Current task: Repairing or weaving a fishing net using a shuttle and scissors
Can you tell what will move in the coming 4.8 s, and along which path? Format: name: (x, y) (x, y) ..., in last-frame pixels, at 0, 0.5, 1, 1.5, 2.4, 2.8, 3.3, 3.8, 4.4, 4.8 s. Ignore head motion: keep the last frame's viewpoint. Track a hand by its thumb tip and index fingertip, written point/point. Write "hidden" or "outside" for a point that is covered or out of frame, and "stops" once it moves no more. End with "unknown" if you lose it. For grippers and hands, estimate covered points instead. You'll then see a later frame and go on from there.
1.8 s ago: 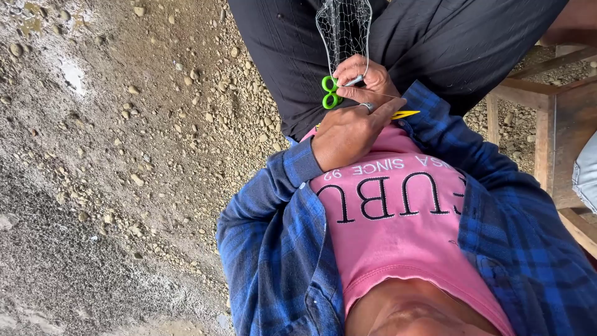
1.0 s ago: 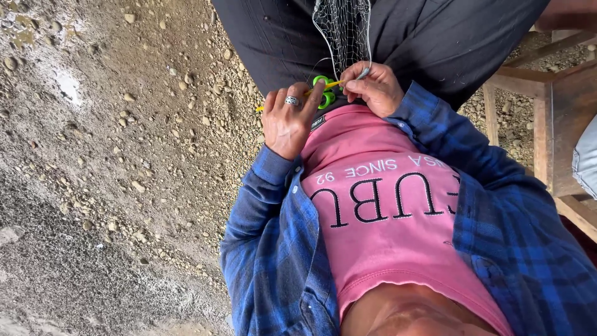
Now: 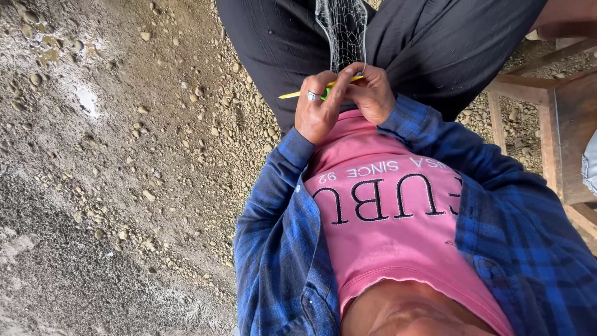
yellow netting shuttle: (324, 87) (299, 125) (292, 151) (289, 147) (378, 131) (296, 93) (302, 93) (321, 93) (328, 92) (351, 142)
fishing net with gray sinker: (343, 31) (341, 36) (342, 37) (324, 41) (341, 36) (348, 33) (344, 34) (338, 35) (334, 35) (345, 31)
left hand: (342, 89)/(349, 73) (291, 125)/(301, 106) (317, 143)/(323, 130) (319, 146)/(329, 136) (379, 128)/(387, 105) (306, 90)/(321, 74) (310, 91)/(325, 75) (335, 97)/(345, 84) (359, 96)/(358, 82) (352, 146)/(359, 146)
right hand: (334, 86)/(341, 80) (335, 82)/(337, 78) (336, 84)/(337, 80) (329, 86)/(331, 86) (334, 88)/(338, 82) (351, 75)/(348, 76) (350, 75)/(346, 81) (347, 78)/(347, 84) (345, 83)/(343, 85) (350, 65)/(346, 69)

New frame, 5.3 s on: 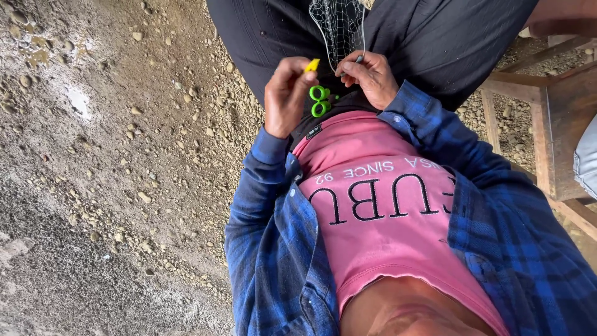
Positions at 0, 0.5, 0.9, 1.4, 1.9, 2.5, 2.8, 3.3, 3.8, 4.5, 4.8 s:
yellow netting shuttle: (311, 67) (295, 114) (307, 133) (292, 146) (316, 130) (335, 78) (339, 77) (384, 83) (517, 154) (311, 92) (344, 119)
fishing net with gray sinker: (340, 28) (340, 35) (340, 36) (325, 40) (353, 27) (353, 29) (346, 28) (348, 24) (354, 23) (359, 19) (355, 17)
left hand: (312, 74)/(311, 71) (292, 120)/(298, 112) (306, 140)/(311, 124) (319, 144)/(334, 132) (315, 135)/(324, 120) (330, 87)/(335, 71) (336, 87)/(336, 69) (387, 76)/(402, 69) (490, 155)/(519, 145) (321, 115)/(316, 90) (335, 130)/(341, 114)
right hand: (344, 65)/(341, 69) (343, 73)/(339, 76) (343, 74)/(339, 75) (327, 88)/(329, 87) (353, 65)/(357, 54) (348, 71)/(355, 65) (347, 71)/(353, 67) (382, 76)/(364, 65) (356, 63)/(357, 58) (360, 62)/(361, 57) (359, 60)/(361, 54)

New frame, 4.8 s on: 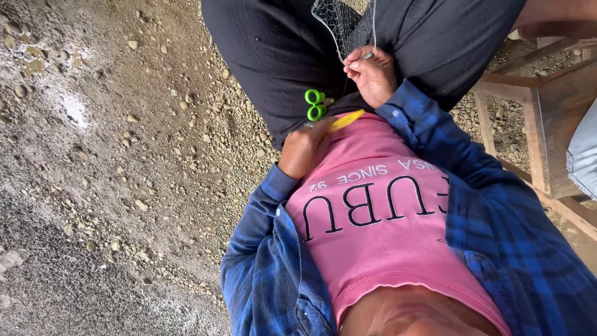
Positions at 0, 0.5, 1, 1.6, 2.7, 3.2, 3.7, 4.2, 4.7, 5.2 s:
yellow netting shuttle: (340, 123) (363, 140) (376, 135) (388, 127) (390, 142) (393, 145) (335, 84) (334, 87) (339, 84) (365, 77)
fishing net with gray sinker: (347, 24) (340, 28) (337, 31) (351, 33) (353, 41) (352, 40) (357, 33) (358, 35) (348, 34) (343, 32)
left hand: (331, 134)/(336, 119) (350, 137)/(353, 132) (360, 133)/(361, 131) (365, 126)/(372, 123) (374, 136)/(381, 137) (378, 138)/(384, 138) (324, 98)/(330, 76) (315, 99)/(330, 79) (318, 95)/(338, 76) (364, 86)/(364, 64)
right hand: (353, 65)/(354, 60) (349, 72)/(347, 69) (341, 67)/(342, 63) (357, 71)/(356, 66) (362, 86)/(356, 87) (360, 87)/(358, 87) (365, 77)/(367, 76) (362, 79)/(363, 76) (358, 82)/(355, 75) (352, 87)/(355, 94)

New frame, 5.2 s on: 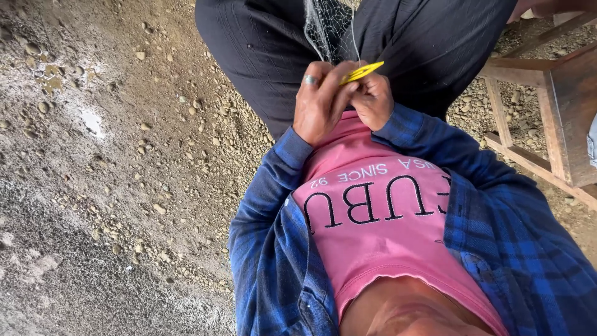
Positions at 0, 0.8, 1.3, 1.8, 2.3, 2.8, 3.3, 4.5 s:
yellow netting shuttle: (353, 76) (294, 88) (331, 120) (291, 92) (322, 118) (310, 122) (312, 129) (292, 80)
fishing net with gray sinker: (331, 30) (329, 36) (327, 35) (319, 36) (318, 38) (326, 34) (316, 27) (340, 29)
left hand: (353, 85)/(351, 63) (301, 89)/(319, 77) (346, 125)/(365, 120) (317, 87)/(317, 87) (343, 120)/(349, 125) (308, 142)/(308, 113) (332, 134)/(344, 118) (302, 82)/(320, 69)
right hand: (345, 85)/(348, 92) (340, 76)/(344, 74) (336, 77)/(337, 78) (333, 78)/(337, 81) (330, 86)/(331, 87) (334, 71)/(336, 71) (332, 73)/(334, 74) (354, 66)/(350, 76)

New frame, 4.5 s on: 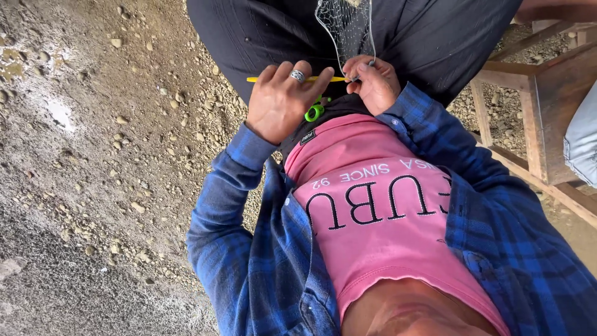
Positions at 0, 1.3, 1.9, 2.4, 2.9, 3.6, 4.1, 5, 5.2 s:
yellow netting shuttle: (300, 79) (350, 146) (323, 137) (322, 139) (318, 120) (315, 75) (317, 70) (335, 73) (324, 70)
fishing net with gray sinker: (348, 28) (330, 27) (331, 30) (326, 32) (345, 25) (349, 23) (345, 24) (336, 27) (346, 27)
left hand: (311, 82)/(330, 69) (344, 148)/(358, 146) (318, 142)/(324, 123) (321, 141)/(334, 129) (314, 126)/(327, 111) (322, 71)/(332, 61) (323, 63)/(335, 62) (336, 73)/(344, 65) (327, 70)/(333, 53)
right hand: (360, 66)/(355, 76) (347, 70)/(341, 78) (340, 75)/(339, 77) (333, 86)/(334, 85) (351, 62)/(350, 59) (363, 61)/(371, 31) (361, 68)/(362, 41) (353, 76)/(358, 41) (360, 70)/(363, 47)

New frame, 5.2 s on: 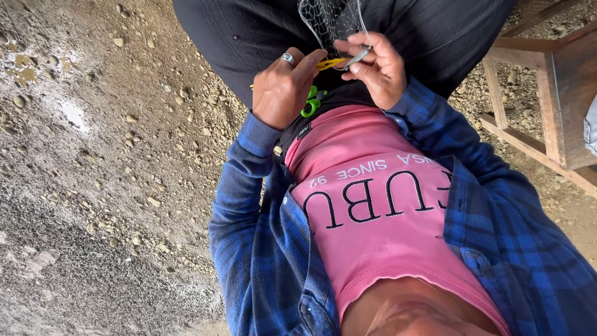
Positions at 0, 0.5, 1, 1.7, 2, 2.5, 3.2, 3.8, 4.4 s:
yellow netting shuttle: (312, 68) (320, 78) (339, 68) (330, 76) (317, 77) (321, 80) (307, 68) (334, 70) (327, 58)
fishing net with gray sinker: (332, 21) (339, 21) (348, 21) (340, 22) (330, 26) (333, 30) (338, 31) (334, 30) (329, 28)
left hand: (314, 68)/(319, 50) (319, 76)/(332, 60) (335, 74)/(338, 58) (326, 80)/(333, 62) (316, 75)/(336, 59) (321, 80)/(339, 70) (312, 65)/(320, 54) (347, 65)/(348, 61) (346, 66)/(339, 74)
right hand: (350, 66)/(352, 42) (361, 59)/(352, 52) (365, 56)/(353, 47) (364, 57)/(351, 38) (364, 61)/(349, 38) (358, 66)/(345, 44) (357, 60)/(361, 30) (352, 71)/(358, 41) (350, 72)/(359, 39)

